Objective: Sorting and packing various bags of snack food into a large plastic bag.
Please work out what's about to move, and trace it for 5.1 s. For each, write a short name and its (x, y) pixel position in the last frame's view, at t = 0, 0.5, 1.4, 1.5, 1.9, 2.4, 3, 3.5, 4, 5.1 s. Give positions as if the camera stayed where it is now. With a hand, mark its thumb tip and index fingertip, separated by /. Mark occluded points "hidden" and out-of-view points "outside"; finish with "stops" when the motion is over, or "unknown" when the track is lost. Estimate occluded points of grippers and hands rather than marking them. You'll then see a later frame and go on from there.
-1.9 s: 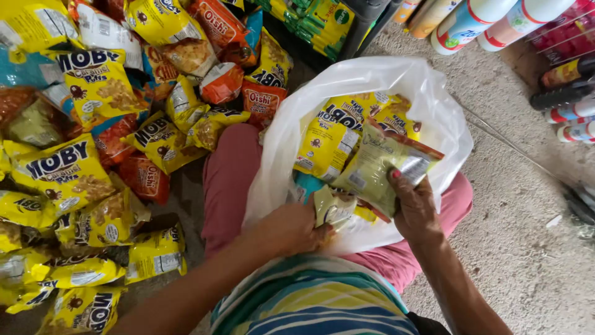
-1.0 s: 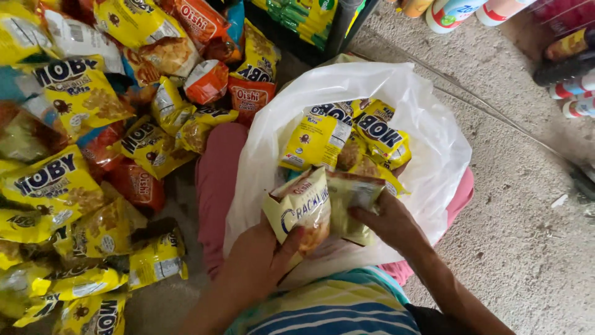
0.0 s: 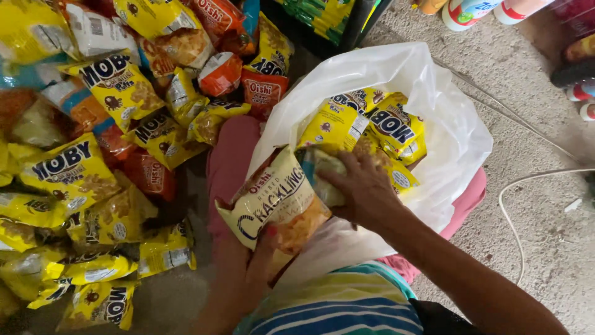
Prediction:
large white plastic bag: (372, 154) (372, 154) (372, 154) (372, 154) (372, 154) (362, 169) (377, 175) (371, 170) (359, 147) (354, 172)
beige Cracklings snack bag: (327, 177) (335, 192) (344, 201) stops
beige Cracklings snack bag: (275, 209) (276, 212) (382, 149) (380, 149) (370, 148) (381, 153) (381, 153) (381, 153) (364, 138) (365, 140)
left hand: (272, 231)/(275, 208) (265, 237)/(264, 217) (329, 203)/(314, 159) (336, 209)/(328, 164) (333, 214)/(338, 187) (282, 186)/(249, 156) (302, 206)/(298, 172) (304, 205)/(296, 163) (376, 222)/(376, 165) (394, 289)/(410, 271)
right hand: (333, 213)/(319, 172) (336, 237)/(327, 186) (385, 160)/(417, 140) (367, 165)/(414, 134) (353, 176)/(363, 141) (317, 201)/(315, 151) (294, 200)/(288, 174) (295, 185)/(297, 147) (364, 174)/(341, 135) (373, 211)/(383, 175)

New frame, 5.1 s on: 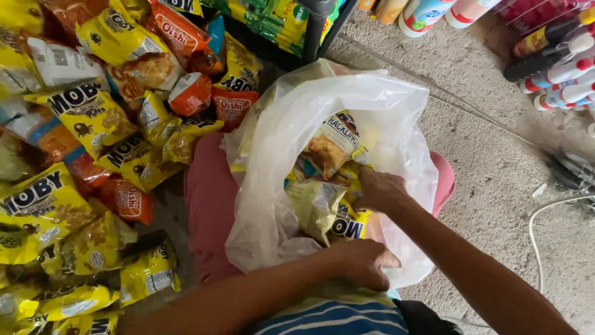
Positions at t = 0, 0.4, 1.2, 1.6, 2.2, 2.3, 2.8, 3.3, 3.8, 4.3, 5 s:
large white plastic bag: (330, 177) (337, 172) (362, 161) (362, 161) (362, 161) (362, 161) (362, 161) (362, 161) (350, 172) (383, 133) (367, 163)
beige Cracklings snack bag: (332, 144) (332, 144) (322, 142) (341, 156) (346, 149) (347, 148) (337, 141) (325, 145) (326, 137) stops
left hand: (380, 286)/(394, 267) (390, 297)/(403, 284) (352, 165)/(358, 135) (342, 130)/(340, 107) (358, 151)/(360, 119) (350, 173)/(356, 124) (345, 165)/(351, 129) (332, 215)/(341, 163) (304, 175)/(311, 143) (273, 122)/(255, 59) (276, 176)/(250, 112)
right hand: (354, 213)/(361, 178) (359, 197)/(366, 166) (375, 136)/(385, 112) (362, 129)/(369, 95) (382, 143)/(390, 110) (381, 175)/(386, 131) (372, 174)/(374, 145) (346, 207)/(359, 180) (372, 176)/(379, 150) (460, 159)/(447, 153) (389, 203)/(386, 164)

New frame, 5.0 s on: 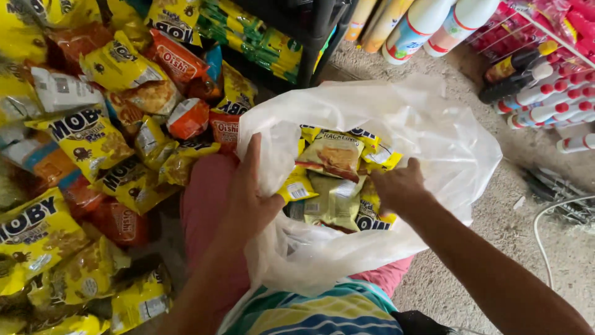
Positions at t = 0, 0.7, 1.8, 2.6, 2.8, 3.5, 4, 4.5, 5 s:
large white plastic bag: (363, 181) (354, 164) (348, 158) stops
yellow Moby snack bag: (86, 140) (86, 140) (86, 140) (51, 223) (79, 210) (109, 186) (161, 202) (337, 168) (362, 124)
yellow Moby snack bag: (186, 162) (186, 162) (171, 174) (168, 164) (141, 164) (191, 187) (222, 226) (379, 180) (386, 162)
yellow Moby snack bag: (134, 184) (134, 184) (118, 193) (145, 195) stops
left hand: (278, 195)/(254, 136) (297, 190)/(299, 158) (136, 210)/(114, 206) (74, 223)/(48, 232) (97, 221)/(85, 218) (162, 209)/(120, 179) (170, 224)/(142, 198) (331, 185)/(311, 144) (365, 122)/(345, 109)
right hand: (385, 220)/(380, 183) (386, 106)/(396, 72) (165, 173)/(157, 156) (168, 165)/(166, 152) (151, 147)/(145, 142) (188, 147)/(186, 136) (238, 230)/(225, 134) (384, 150)/(371, 146) (388, 151)/(412, 142)

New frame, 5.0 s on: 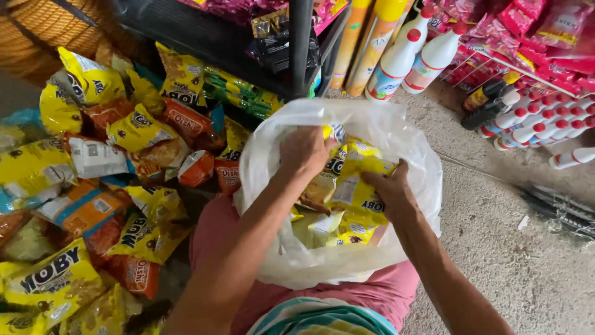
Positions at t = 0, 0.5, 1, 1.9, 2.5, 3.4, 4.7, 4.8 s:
large white plastic bag: (339, 194) (339, 194) (339, 194) (339, 194) (331, 197) (325, 192) stops
yellow Moby snack bag: (330, 154) (328, 153) (332, 160) (324, 167) stops
yellow Moby snack bag: (361, 186) (364, 180) (360, 173) (367, 172) (358, 165) (354, 156) (360, 185) (359, 184)
left hand: (335, 151)/(316, 142) (328, 146)/(315, 126) (329, 162)/(323, 134) (313, 155)/(311, 135) (278, 146)/(271, 121) (343, 179)/(348, 159) (325, 200)/(325, 173) (311, 196)/(316, 179)
right hand: (361, 175)/(385, 165) (373, 169)/(385, 160) (345, 182)/(372, 156) (324, 174)/(329, 147) (307, 134)/(310, 123) (336, 172)/(340, 147) (337, 175)/(344, 156) (338, 174)/(343, 156)

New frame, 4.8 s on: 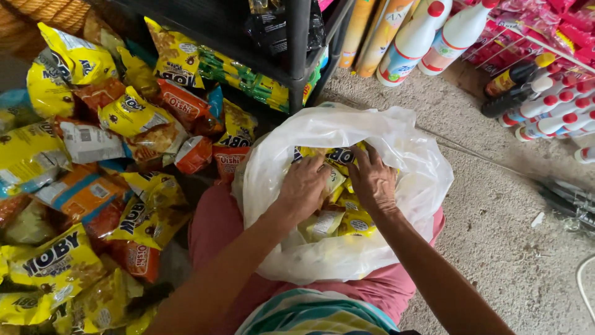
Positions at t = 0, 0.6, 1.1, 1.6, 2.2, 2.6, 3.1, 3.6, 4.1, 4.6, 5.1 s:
beige Cracklings snack bag: (330, 184) (309, 175) (297, 189) (289, 180) (283, 190) stops
yellow Moby snack bag: (370, 179) (369, 165) stops
yellow Moby snack bag: (155, 190) (155, 190) (155, 190) (155, 190) (155, 190) (155, 190) (155, 190) (147, 193) (162, 192) (189, 193) (192, 202)
yellow Moby snack bag: (149, 224) (149, 224) (149, 224) (149, 224) (149, 224) (149, 219) (148, 210) (112, 222) (83, 252) stops
left hand: (320, 189)/(326, 172) (310, 205)/(310, 197) (279, 206)/(280, 192) (289, 214)/(284, 200) (240, 274)/(247, 253) (180, 221)/(146, 221) (183, 211)/(156, 206) (139, 217)/(110, 220) (126, 195)/(135, 198) (147, 199)/(159, 206) (139, 206)/(150, 203)
right hand: (349, 167)/(356, 148) (318, 189)/(314, 166) (303, 176)/(306, 147) (292, 186)/(291, 159) (208, 241)/(190, 225) (210, 236)/(201, 215) (191, 209)/(191, 190) (175, 192)/(166, 187) (164, 202)/(155, 161) (181, 176)/(178, 175) (192, 171)/(187, 179)

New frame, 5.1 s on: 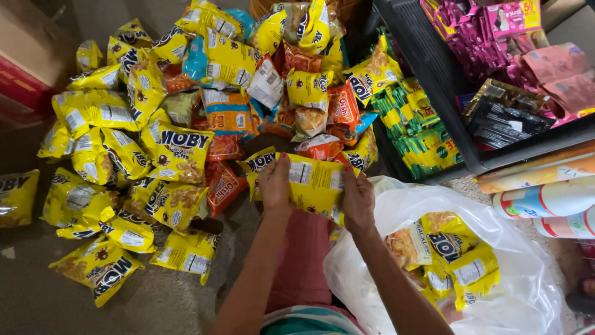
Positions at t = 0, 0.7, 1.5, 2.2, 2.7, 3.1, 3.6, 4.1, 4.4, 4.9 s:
yellow Moby snack bag: (316, 186) (326, 197) (332, 189) (336, 206) (460, 318) (476, 311) (468, 310) (471, 321) (471, 317) (502, 319)
yellow Moby snack bag: (259, 170) (266, 159) (295, 187) (274, 202) (458, 288) (544, 299) (525, 302) (507, 300) (519, 307) (531, 298)
left hand: (283, 158)/(289, 162) (288, 181)/(267, 159) (267, 188)/(285, 180) (274, 225)/(274, 197) (397, 299)/(404, 257) (479, 295)/(486, 256) (470, 290)/(475, 237) (451, 289)/(475, 246) (457, 303)/(490, 264) (491, 274)/(521, 254)
right hand: (347, 168)/(336, 170) (328, 186)/(335, 184) (331, 191)/(331, 174) (346, 221)/(344, 192) outside/(459, 289) (490, 328)/(498, 317) outside (460, 323)/(495, 309) (458, 315)/(499, 305) (536, 293)/(538, 282)

